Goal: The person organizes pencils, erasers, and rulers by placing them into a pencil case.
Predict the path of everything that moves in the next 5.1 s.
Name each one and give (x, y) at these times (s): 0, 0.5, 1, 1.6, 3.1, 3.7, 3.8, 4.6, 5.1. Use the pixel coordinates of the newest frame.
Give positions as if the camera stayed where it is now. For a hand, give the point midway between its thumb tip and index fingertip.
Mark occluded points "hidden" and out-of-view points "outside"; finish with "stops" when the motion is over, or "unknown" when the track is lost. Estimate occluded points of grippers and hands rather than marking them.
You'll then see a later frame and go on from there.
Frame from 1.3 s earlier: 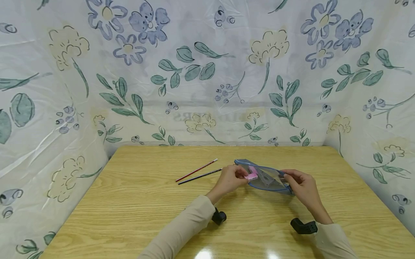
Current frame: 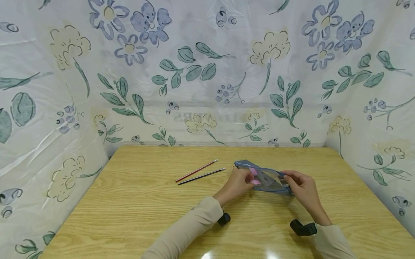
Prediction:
left hand: (243, 181) (242, 182) (239, 181) (234, 179) (211, 172) (205, 174) (204, 174) (204, 176) (203, 177)

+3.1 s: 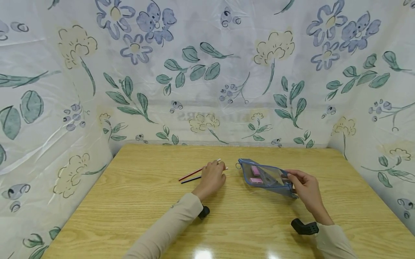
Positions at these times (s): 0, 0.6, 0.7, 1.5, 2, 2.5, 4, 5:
dark blue pencil: (200, 177) (205, 176) (205, 176) (206, 179) (206, 180) (207, 181) (214, 176) (222, 175)
left hand: (214, 171) (208, 173) (207, 173) (207, 175) (206, 176) (206, 177) (212, 174) (220, 172)

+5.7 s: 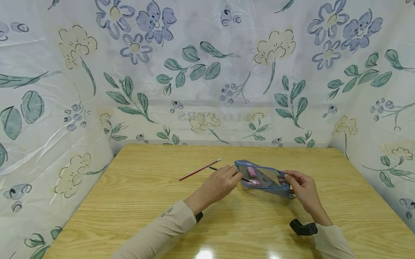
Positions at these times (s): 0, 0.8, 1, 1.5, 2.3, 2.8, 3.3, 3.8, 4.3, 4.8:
dark blue pencil: (233, 176) (243, 180) (244, 182) (248, 186) (250, 185) (255, 183) (259, 181) (261, 179) stops
left hand: (229, 175) (236, 182) (238, 184) (242, 189) (245, 187) (249, 185) (254, 183) (256, 182) (258, 180) (258, 178)

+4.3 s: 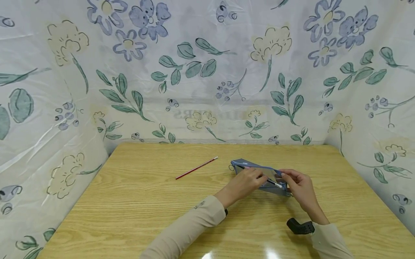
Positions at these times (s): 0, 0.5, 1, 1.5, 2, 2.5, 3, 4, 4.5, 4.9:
left hand: (254, 178) (255, 176) (255, 176) (254, 178) (253, 182) (252, 182) (253, 179) (237, 171) (226, 166) (213, 164)

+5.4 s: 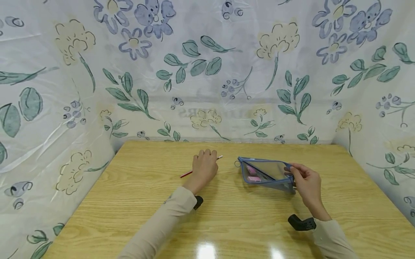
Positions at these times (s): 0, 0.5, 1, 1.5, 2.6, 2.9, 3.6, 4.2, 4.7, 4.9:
blue mesh pencil case: (267, 173) (266, 174) (266, 174) (267, 175) (266, 175) (265, 175) (263, 174) (258, 174) stops
left hand: (204, 160) (202, 160) (200, 163) (199, 164) (197, 165) (197, 164) (194, 164) stops
right hand: (277, 164) (277, 165) (277, 165) (278, 166) (277, 166) (276, 166) (273, 167) (267, 167) stops

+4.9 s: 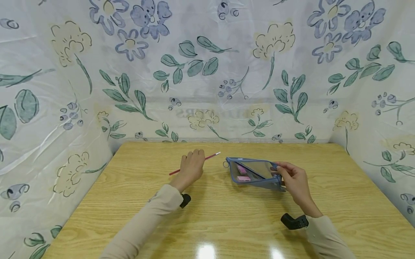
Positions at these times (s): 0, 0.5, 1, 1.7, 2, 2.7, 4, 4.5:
red pencil: (195, 163) (201, 161) (210, 160) (223, 160) (224, 158) (223, 154) (228, 160) (236, 163)
left hand: (191, 162) (196, 159) (206, 158) (218, 159) (219, 157) (221, 152) (230, 155) (234, 160)

